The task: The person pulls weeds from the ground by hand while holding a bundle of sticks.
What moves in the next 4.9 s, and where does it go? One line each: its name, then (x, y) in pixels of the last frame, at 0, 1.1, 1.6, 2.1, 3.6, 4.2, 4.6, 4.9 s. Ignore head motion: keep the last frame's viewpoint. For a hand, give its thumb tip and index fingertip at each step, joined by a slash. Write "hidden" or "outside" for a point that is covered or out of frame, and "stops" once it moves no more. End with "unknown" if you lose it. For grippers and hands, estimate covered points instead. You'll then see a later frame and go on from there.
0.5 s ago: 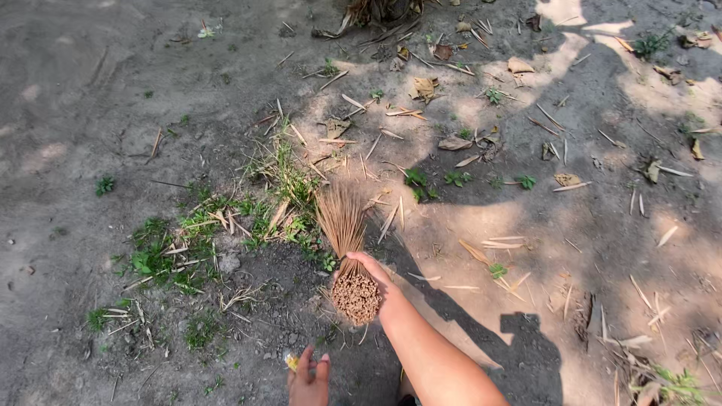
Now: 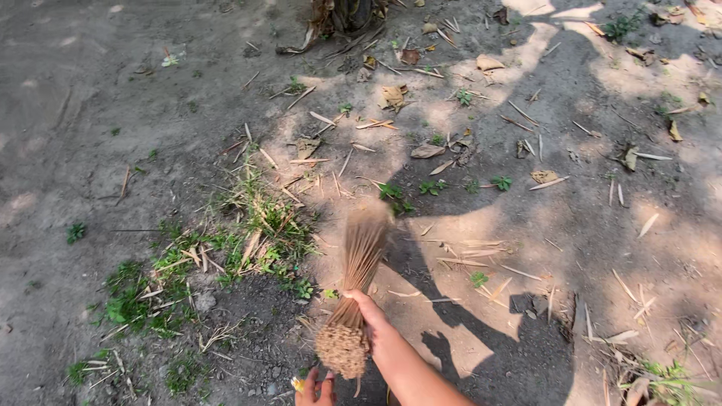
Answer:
stick broom (bundle of thin brown sticks): (355, 288) (406, 286) (291, 190) (305, 200) (271, 137) (323, 139) (282, 154) (353, 164)
left hand: (330, 364)/(315, 362) (322, 258)/(310, 251) (263, 236)/(255, 241) (281, 233)/(272, 239) (284, 208)/(283, 212) (280, 202)/(273, 206) (281, 199)/(277, 205) (287, 198)/(282, 201)
right hand: (348, 292)/(346, 297) (402, 292)/(393, 300) (291, 186)/(290, 201) (308, 203)/(307, 214) (260, 138)/(263, 151) (312, 138)/(312, 149) (293, 152)/(288, 172) (336, 171)/(338, 183)

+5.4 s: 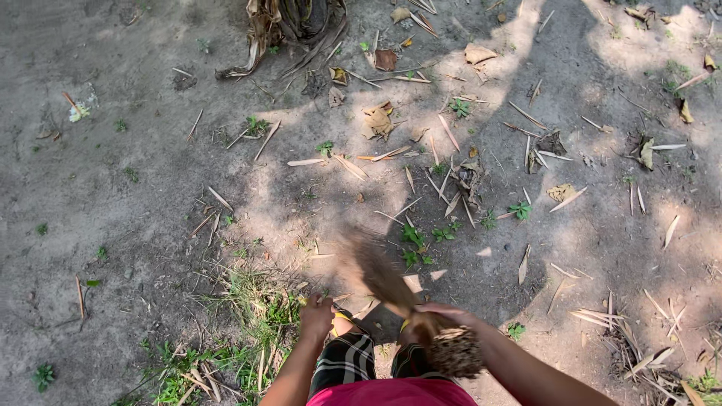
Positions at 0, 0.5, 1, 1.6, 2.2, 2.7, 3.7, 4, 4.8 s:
stick broom (bundle of thin brown sticks): (404, 302) (463, 296) (477, 280) (322, 202) (420, 219) (505, 254) (565, 252) (508, 212) (405, 199)
left hand: (331, 300)/(322, 294) (360, 301)/(346, 293) (357, 276)/(345, 270) (329, 251)/(316, 246) (351, 242)/(339, 237) (376, 245)/(361, 239) (406, 256)/(390, 250) (398, 257)/(383, 250) (430, 242)/(417, 241)
right hand: (423, 307)/(419, 314) (467, 311)/(459, 318) (468, 295)/(466, 294) (325, 209)/(330, 211) (416, 239)/(419, 236) (502, 260)/(494, 272) (557, 265)/(573, 270) (525, 220)/(512, 231) (437, 286)/(435, 272)

